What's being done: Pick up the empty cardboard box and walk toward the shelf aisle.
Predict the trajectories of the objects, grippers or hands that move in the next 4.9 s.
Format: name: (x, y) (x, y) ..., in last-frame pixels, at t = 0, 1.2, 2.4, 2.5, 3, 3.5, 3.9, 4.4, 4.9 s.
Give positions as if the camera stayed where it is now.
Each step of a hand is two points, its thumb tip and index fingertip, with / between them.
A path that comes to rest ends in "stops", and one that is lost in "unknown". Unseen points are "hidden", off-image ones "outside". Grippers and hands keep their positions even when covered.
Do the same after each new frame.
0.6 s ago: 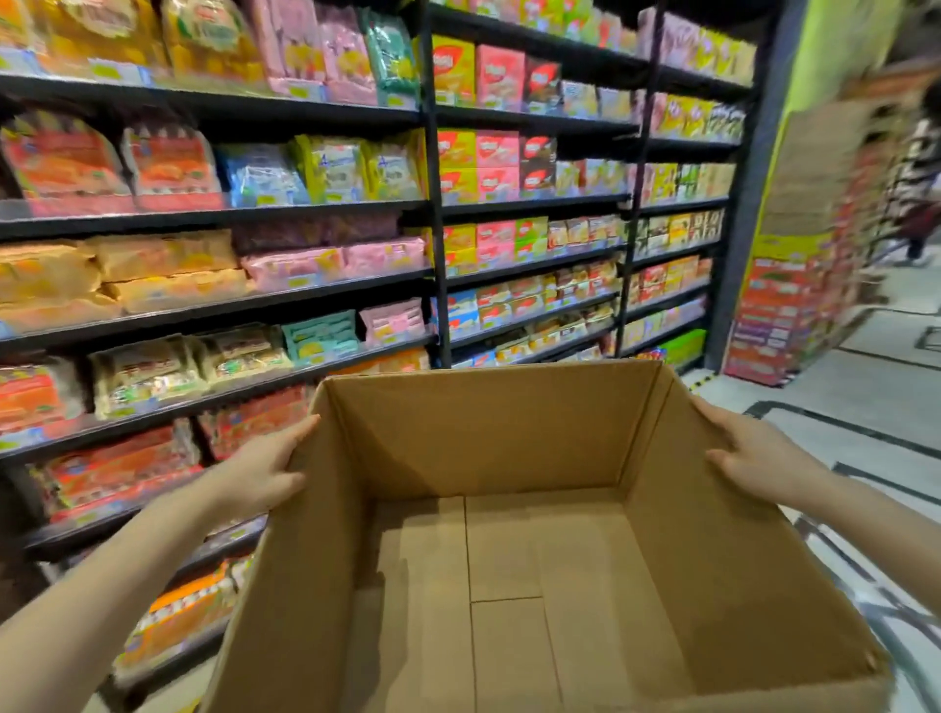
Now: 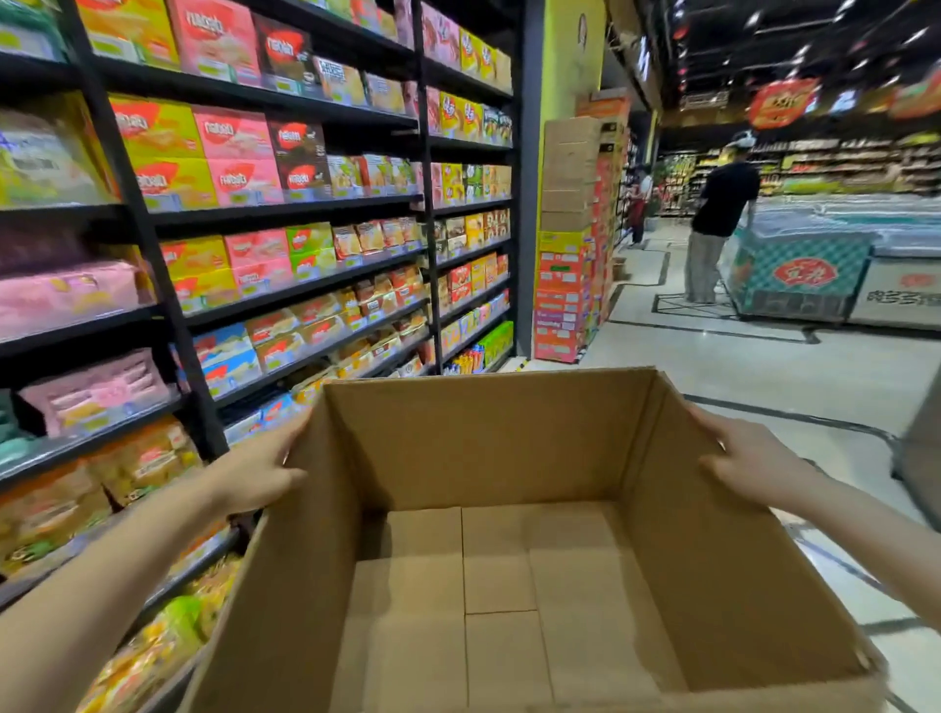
empty open cardboard box: (507, 541) (559, 324) (569, 282) (572, 277) (576, 272) (573, 259) stops
left hand: (306, 469)/(325, 396) (481, 286)/(485, 262) (521, 259)/(525, 246) (526, 256)/(528, 243) (537, 253)/(539, 241) (540, 244)/(541, 234) (540, 247)/(544, 236) (538, 252)/(542, 237) (535, 254)/(538, 242)
right hand: (707, 461)/(666, 393) (655, 293)/(651, 268) (630, 267)/(633, 256) (632, 264)/(635, 253) (629, 264)/(631, 254) (621, 253)/(619, 242) stops

